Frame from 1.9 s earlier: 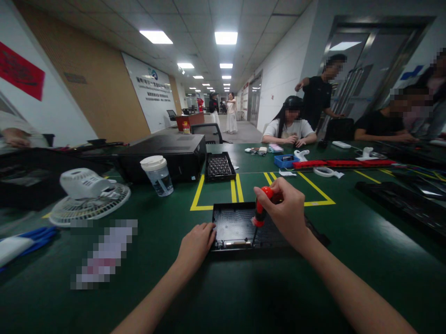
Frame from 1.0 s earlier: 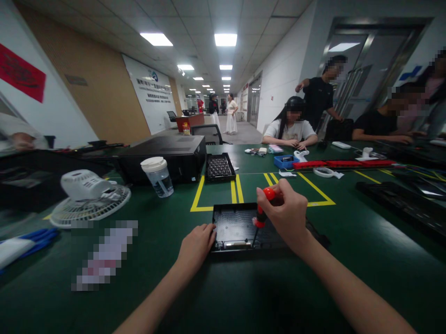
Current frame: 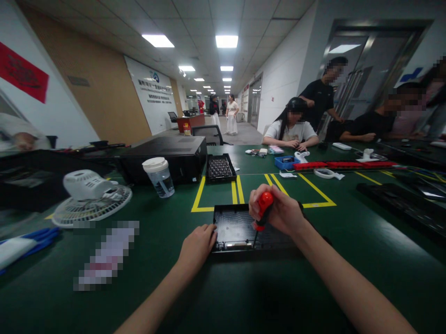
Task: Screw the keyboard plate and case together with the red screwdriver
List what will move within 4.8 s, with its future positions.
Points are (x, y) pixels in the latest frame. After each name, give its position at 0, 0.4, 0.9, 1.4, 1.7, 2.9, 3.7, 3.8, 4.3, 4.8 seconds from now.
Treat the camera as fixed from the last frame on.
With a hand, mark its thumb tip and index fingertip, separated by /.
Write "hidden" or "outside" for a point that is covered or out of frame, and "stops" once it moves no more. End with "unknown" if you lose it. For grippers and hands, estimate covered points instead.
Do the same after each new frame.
right hand: (271, 185)/(259, 201) (270, 189)/(261, 199) (271, 188)/(262, 196) (270, 192)/(261, 195) (270, 192)/(263, 195) (268, 196)/(270, 195) (265, 195)/(269, 198) (263, 196)/(269, 197) (262, 194)/(270, 198) (259, 195)/(269, 199)

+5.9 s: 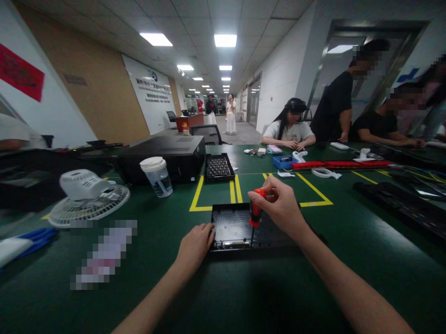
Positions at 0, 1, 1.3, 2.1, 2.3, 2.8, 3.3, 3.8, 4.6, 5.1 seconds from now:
red and black screwdriver: (255, 218) (254, 218) (256, 216) (260, 219) (259, 221) (256, 214) (254, 215) (250, 220) (255, 222) (269, 213)
left hand: (214, 231)/(215, 228) (214, 232)/(215, 228) (213, 232)/(214, 227) (214, 231)/(215, 228) (214, 232)/(214, 228) (214, 232)/(214, 228) (214, 232)/(215, 228) (213, 232)/(214, 229) (213, 232)/(214, 227) (230, 235)/(235, 230)
right hand: (250, 194)/(266, 197) (248, 191)/(262, 195) (256, 189)/(249, 192) (270, 192)/(261, 204) (268, 194)/(258, 207) (262, 183)/(252, 196) (259, 185)/(248, 195) (253, 190)/(242, 201) (264, 196)/(253, 204) (288, 178)/(277, 187)

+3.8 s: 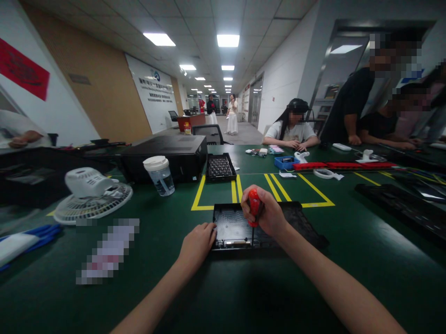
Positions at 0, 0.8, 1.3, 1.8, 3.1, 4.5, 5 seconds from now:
red and black screwdriver: (254, 219) (258, 221) (273, 212) (280, 209) (280, 212) (277, 220) (279, 220)
left hand: (215, 231)/(217, 227) (215, 231)/(216, 226) (232, 234)/(237, 229) (246, 241)/(252, 240) (236, 235)/(237, 234) (238, 259)/(239, 250) (240, 258)/(240, 250)
right hand: (257, 190)/(246, 200) (268, 196)/(256, 203) (292, 178)/(280, 187) (303, 169)/(288, 182) (307, 171)/(297, 185) (314, 179)/(304, 206) (316, 179)/(306, 205)

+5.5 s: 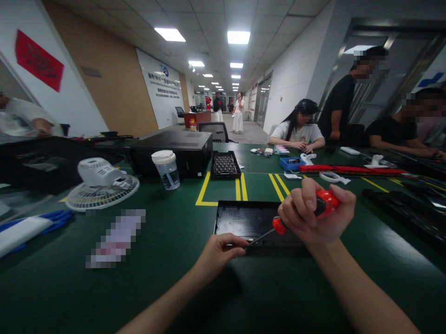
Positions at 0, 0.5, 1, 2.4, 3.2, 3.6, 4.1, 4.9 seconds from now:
red and black screwdriver: (291, 219) (284, 222) (269, 208) (223, 211) (225, 211) (225, 211) (223, 212) (221, 214)
left hand: (245, 252)/(248, 246) (243, 255)/(248, 240) (216, 228)/(220, 221) (214, 233)/(218, 231) stops
right hand: (333, 183)/(320, 209) (324, 183)/(309, 212) (302, 173)/(283, 187) (231, 180)/(220, 189) (232, 178)/(223, 187) (231, 179)/(221, 188) (232, 182)/(218, 190) (227, 185)/(215, 191)

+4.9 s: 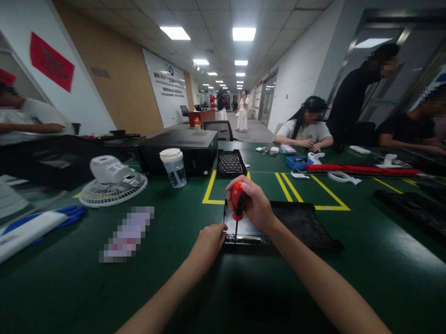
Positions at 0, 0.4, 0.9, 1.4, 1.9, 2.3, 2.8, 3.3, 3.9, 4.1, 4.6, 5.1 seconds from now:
right hand: (243, 184)/(231, 189) (242, 185)/(231, 188) (243, 183)/(235, 188) (247, 181)/(238, 186) (249, 185)/(240, 190) (244, 185)/(236, 189) (238, 190)/(238, 191) (232, 198)/(238, 198) (230, 195)/(244, 196) (228, 193)/(246, 196) (228, 189)/(243, 190) (225, 194)/(220, 185)

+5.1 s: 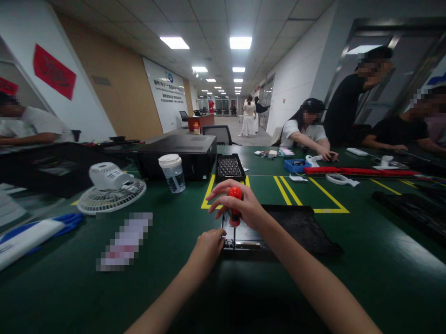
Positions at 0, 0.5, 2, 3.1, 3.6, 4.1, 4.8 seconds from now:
right hand: (220, 201)/(215, 192) (223, 200)/(225, 201) (238, 188)/(228, 195) (246, 187)/(238, 192) (246, 191)/(236, 196) (242, 193)/(240, 199) (237, 199)/(239, 202)

